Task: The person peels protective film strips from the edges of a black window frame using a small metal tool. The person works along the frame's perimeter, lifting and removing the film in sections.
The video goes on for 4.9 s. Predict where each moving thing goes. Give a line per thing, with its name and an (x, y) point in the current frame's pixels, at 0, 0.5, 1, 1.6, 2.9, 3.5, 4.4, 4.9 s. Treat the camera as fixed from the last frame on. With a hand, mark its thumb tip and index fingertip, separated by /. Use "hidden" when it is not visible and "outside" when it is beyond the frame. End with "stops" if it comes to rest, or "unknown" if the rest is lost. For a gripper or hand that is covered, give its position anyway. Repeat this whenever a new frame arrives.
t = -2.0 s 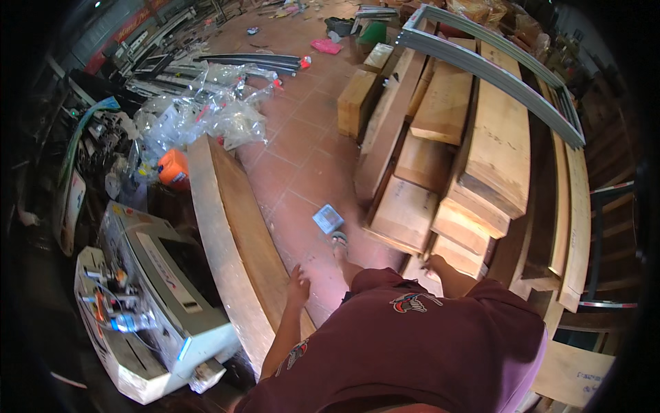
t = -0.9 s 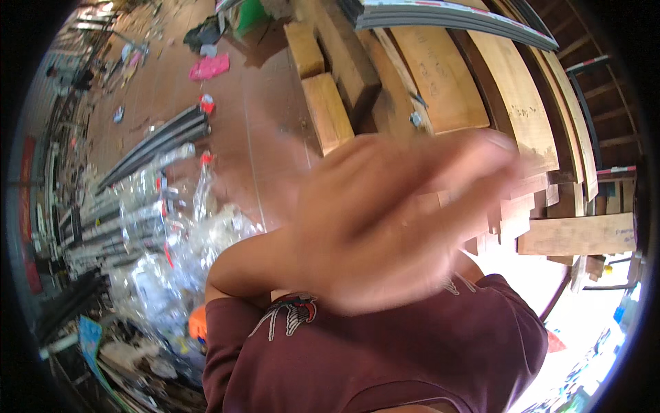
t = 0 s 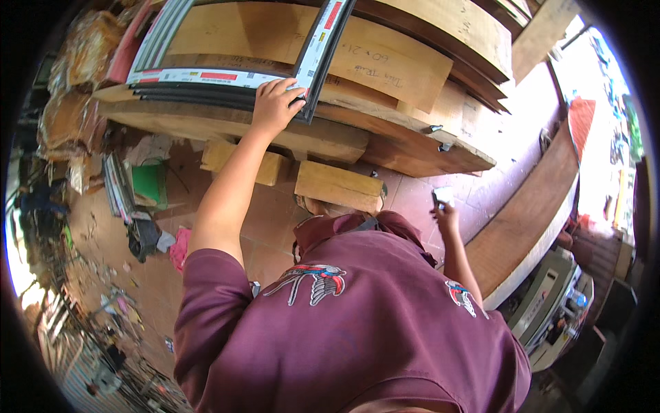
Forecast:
small metal blade: (435, 199) (414, 240) (409, 220) (429, 196) (287, 76) (316, 116) (363, 199) (365, 201)
scrap of protective film: hidden hidden hidden (268, 81) (278, 84) (272, 80) (301, 168) hidden
left hand: (303, 102)/(300, 88) (298, 83)/(296, 81) (299, 84)/(290, 76) (261, 74)/(261, 77) (278, 77)/(276, 78) (271, 69)/(269, 70) (299, 166)/(297, 162) (268, 154)/(274, 152)
right hand: (435, 206)/(435, 201) (414, 245)/(413, 242) (408, 226)/(409, 222) (430, 200)/(429, 196) (288, 83)/(288, 76) (323, 124)/(323, 111) (365, 211)/(367, 201) (367, 212)/(370, 203)

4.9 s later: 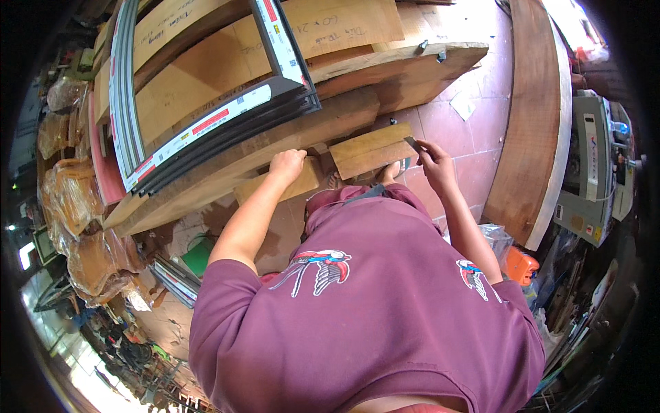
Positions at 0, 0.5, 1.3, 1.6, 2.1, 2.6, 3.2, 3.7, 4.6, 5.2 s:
small metal blade: (412, 144) (415, 144) (412, 143) (410, 142) (390, 144) (386, 137) (294, 72) (285, 71) (279, 70) hidden
scrap of protective film: hidden hidden hidden hidden (267, 72) (284, 58) (287, 50) (283, 52) (276, 30) (286, 54)
left hand: (299, 162)/(303, 157) (305, 149)/(305, 140) (306, 83)/(295, 80) (297, 78)/(289, 79) (262, 57)/(262, 63) (284, 61)/(277, 63) (289, 53)/(282, 47) (285, 56)/(278, 53) (274, 33)/(268, 31) (286, 61)/(280, 59)
right hand: (421, 152)/(418, 143) (423, 150)/(419, 141) (420, 150)/(417, 142) (418, 149)/(415, 140) (400, 151)/(395, 141) (395, 144)/(389, 134) (304, 76)/(303, 65) (288, 75)/(294, 51) (288, 73)/(290, 49) (287, 63)/(286, 41)

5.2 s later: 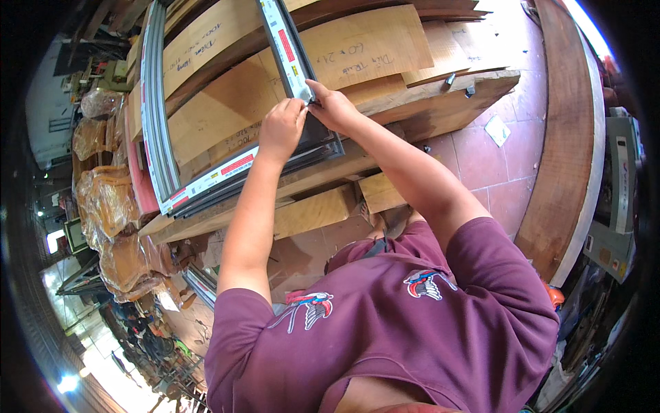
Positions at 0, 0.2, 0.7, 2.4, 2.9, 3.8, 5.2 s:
small metal blade: hidden hidden hidden (450, 222) (391, 154) (285, 228) (246, 215)
left hand: (306, 110)/(300, 108) (297, 113)/(292, 111) (304, 116)/(300, 113) (371, 213)/(362, 211) (296, 289)/(292, 287) (176, 200)/(167, 198) (173, 204)/(170, 189)
right hand: (310, 106)/(308, 82) (315, 106)/(313, 82) (309, 103)/(307, 79) (448, 231)/(458, 216) (396, 165)/(395, 153) (285, 239)/(289, 228) (242, 225)/(251, 215)

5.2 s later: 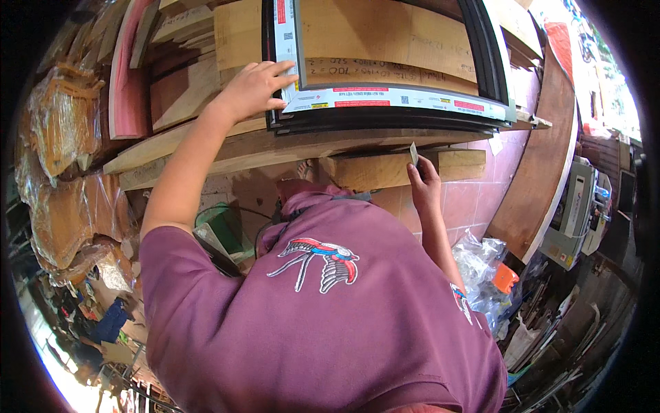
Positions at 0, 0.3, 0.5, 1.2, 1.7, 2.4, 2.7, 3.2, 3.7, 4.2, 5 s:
small metal blade: (414, 154) (415, 157) (413, 157) (376, 157) (326, 87) (299, 84) (296, 84) (330, 78) (366, 73) (403, 71) (392, 121)
scrap of protective film: hidden hidden hidden (298, 82) (294, 61) (292, 63) (288, 52) (289, 62) (290, 72) hidden hidden
left hand: (280, 103)/(291, 77) (283, 105)/(294, 80) (284, 104)/(293, 82) (294, 97)/(294, 90) (291, 59)/(289, 60) (296, 67)/(290, 62) (290, 52)/(283, 50) (289, 66)/(285, 63) (287, 79)/(282, 75) (294, 96)/(283, 65) (310, 134)/(307, 100)
right hand: (409, 165)/(414, 156) (409, 169)/(414, 159) (409, 168)/(412, 159) (374, 170)/(380, 159) (331, 96)/(343, 79) (302, 91)/(313, 65) (298, 90)/(310, 62) (285, 77)/(300, 51) (286, 75)/(293, 49) (402, 80)/(417, 68) (392, 132)/(395, 119)

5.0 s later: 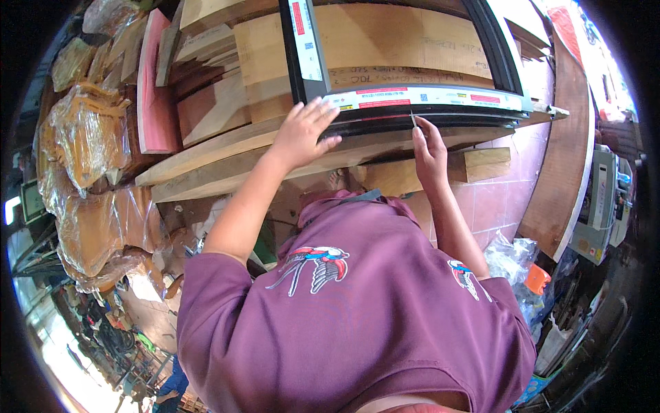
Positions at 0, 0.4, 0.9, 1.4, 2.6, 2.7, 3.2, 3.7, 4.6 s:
small metal blade: (414, 120) (401, 122) (400, 138) (393, 142) (402, 143) (401, 143) (397, 143) (393, 149) (392, 156)
scrap of protective film: hidden (271, 153) (262, 133) stops
left hand: (337, 138)/(332, 106) (275, 147)/(274, 154) (277, 143)/(265, 125) (328, 137)/(307, 112) (308, 112)/(307, 123) (308, 113)/(304, 124) (307, 119)/(304, 129) (305, 114)/(302, 120) (315, 126)/(309, 129)
right hand: (414, 130)/(416, 118) (404, 133)/(404, 121) (401, 146)/(401, 137) (395, 150)/(396, 143) (404, 152)/(404, 146) (403, 153)/(403, 147) (399, 153)/(401, 146) (396, 159)/(398, 150) (395, 165)/(396, 157)

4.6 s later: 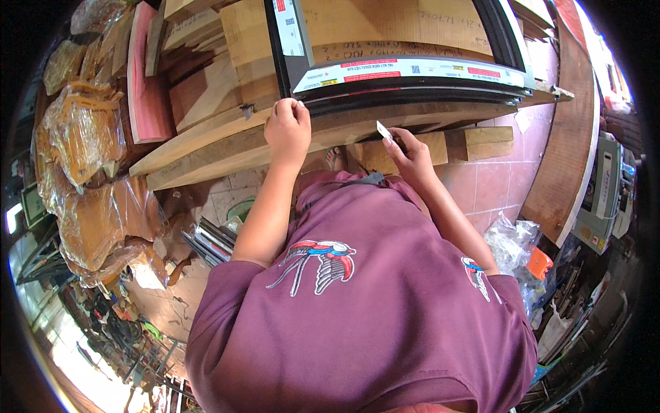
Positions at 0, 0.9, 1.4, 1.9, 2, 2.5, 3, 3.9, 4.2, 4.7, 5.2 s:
small metal blade: (384, 131) (381, 129) (373, 125) (370, 127) (373, 127) (382, 128) (357, 89) (342, 86) (345, 89) (349, 93) (354, 97)
black window frame with white film: (415, 69) (415, 69) (415, 69) (415, 69) (415, 69) (415, 68) (427, 71) (431, 72) stops
scrap of protective film: hidden hidden hidden hidden hidden (305, 81) (332, 74) (337, 76) (336, 78) (338, 80) (332, 78)
left hand: (301, 102)/(295, 105) (296, 94)/(294, 91) (329, 82)/(324, 80) (309, 84)/(298, 89) (305, 83)/(295, 90) (303, 86)/(292, 89) (328, 68)/(324, 74) (328, 77)/(326, 81) (328, 80)/(323, 86) (324, 82)/(319, 86) (322, 77)/(319, 84)
right hand: (386, 141)/(389, 133) (383, 139)/(386, 132) (376, 136)/(378, 127) (372, 138)/(376, 127) (375, 138)/(379, 128) (384, 139)/(388, 131) (362, 104)/(371, 86) (337, 92)/(356, 68) (339, 92)/(348, 70) (346, 92)/(360, 74) (354, 106)/(374, 78)

